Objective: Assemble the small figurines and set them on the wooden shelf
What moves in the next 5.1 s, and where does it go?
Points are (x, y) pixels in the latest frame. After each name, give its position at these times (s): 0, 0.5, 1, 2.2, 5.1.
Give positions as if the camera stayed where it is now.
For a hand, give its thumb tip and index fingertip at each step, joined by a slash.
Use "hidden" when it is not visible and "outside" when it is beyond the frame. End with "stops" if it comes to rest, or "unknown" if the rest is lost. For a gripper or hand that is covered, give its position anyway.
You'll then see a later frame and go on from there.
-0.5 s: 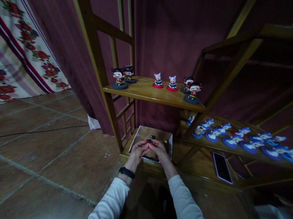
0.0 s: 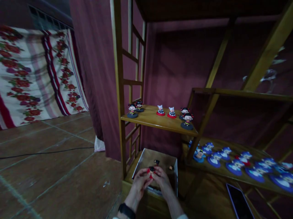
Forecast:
small black-haired figurine on red base: (151, 172) (149, 197) outside outside outside
left hand: (151, 172)/(148, 170) (148, 196)/(144, 193) outside/(146, 213) outside/(149, 218) outside
right hand: (152, 173)/(152, 169) (150, 200)/(151, 194) outside outside unknown

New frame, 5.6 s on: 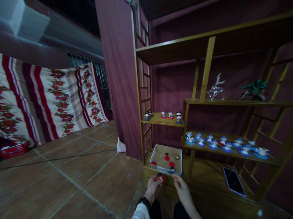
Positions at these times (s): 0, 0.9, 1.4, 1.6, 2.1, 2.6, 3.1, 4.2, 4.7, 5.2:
small black-haired figurine on red base: (160, 178) (165, 176) (166, 178) (166, 178) (166, 176) (165, 175) (165, 175) (166, 177) stops
left hand: (164, 178)/(161, 176) (166, 176)/(164, 175) (167, 177)/(165, 176) (166, 177)/(165, 174) (167, 179)/(165, 173) (170, 181)/(167, 175) (169, 180)/(168, 178) (172, 184)/(167, 178) (173, 185)/(169, 176) (170, 180)/(170, 179)
right hand: (174, 178)/(172, 175) (165, 177)/(164, 174) (165, 177)/(166, 176) (168, 177)/(167, 176) (167, 177)/(168, 172) (168, 176)/(168, 173) (170, 177)/(168, 173) (170, 179)/(168, 175) stops

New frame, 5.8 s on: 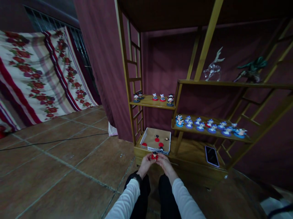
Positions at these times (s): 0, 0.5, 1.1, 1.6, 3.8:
small black-haired figurine on red base: (155, 156) (153, 157) (142, 138) (147, 98) (148, 97)
left hand: (157, 161)/(156, 156) (157, 162)/(155, 157) (148, 141)/(145, 138) (151, 103)/(149, 102) (149, 99)/(146, 96)

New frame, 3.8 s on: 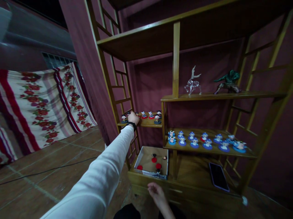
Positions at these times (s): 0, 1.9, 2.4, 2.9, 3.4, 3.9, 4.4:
left hand: (139, 118)/(135, 115) (140, 119)/(140, 119) (140, 119)/(140, 119) (140, 120)/(140, 120) (141, 120)/(140, 121) (144, 119)/(142, 115) (147, 118)/(143, 115)

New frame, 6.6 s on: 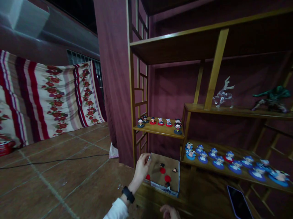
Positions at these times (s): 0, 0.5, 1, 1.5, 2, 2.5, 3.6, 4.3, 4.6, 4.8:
round red base: (163, 170) (163, 170) (163, 170) (163, 168) (153, 172) (151, 169) (153, 168) (156, 169) stops
small black-haired figurine: (168, 185) (168, 185) (168, 185) (168, 185) (168, 185) (168, 185) hidden (159, 164) stops
left hand: (150, 161)/(152, 157) (155, 172)/(154, 171) (148, 165)/(149, 163) (149, 165)/(149, 163) (152, 170)/(152, 167) (152, 168)/(152, 165) (150, 167)/(152, 165) (155, 169)/(155, 167) (154, 167)/(155, 166) (155, 166)/(155, 166)

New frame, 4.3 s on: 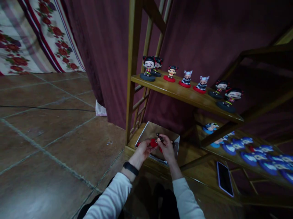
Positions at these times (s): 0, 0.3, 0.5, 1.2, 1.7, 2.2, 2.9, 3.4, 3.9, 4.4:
round red base: (153, 143) (153, 143) (152, 143) (153, 142) (152, 143) (152, 142) (152, 141) (155, 135) stops
left hand: (152, 142)/(153, 140) (152, 140)/(153, 140) (153, 140)/(153, 140) (153, 140)/(153, 141) (154, 139)/(153, 143) (155, 139)/(154, 143) (156, 139)/(156, 141) (159, 139)/(157, 137) (156, 137)/(157, 136) (156, 137)/(157, 136)

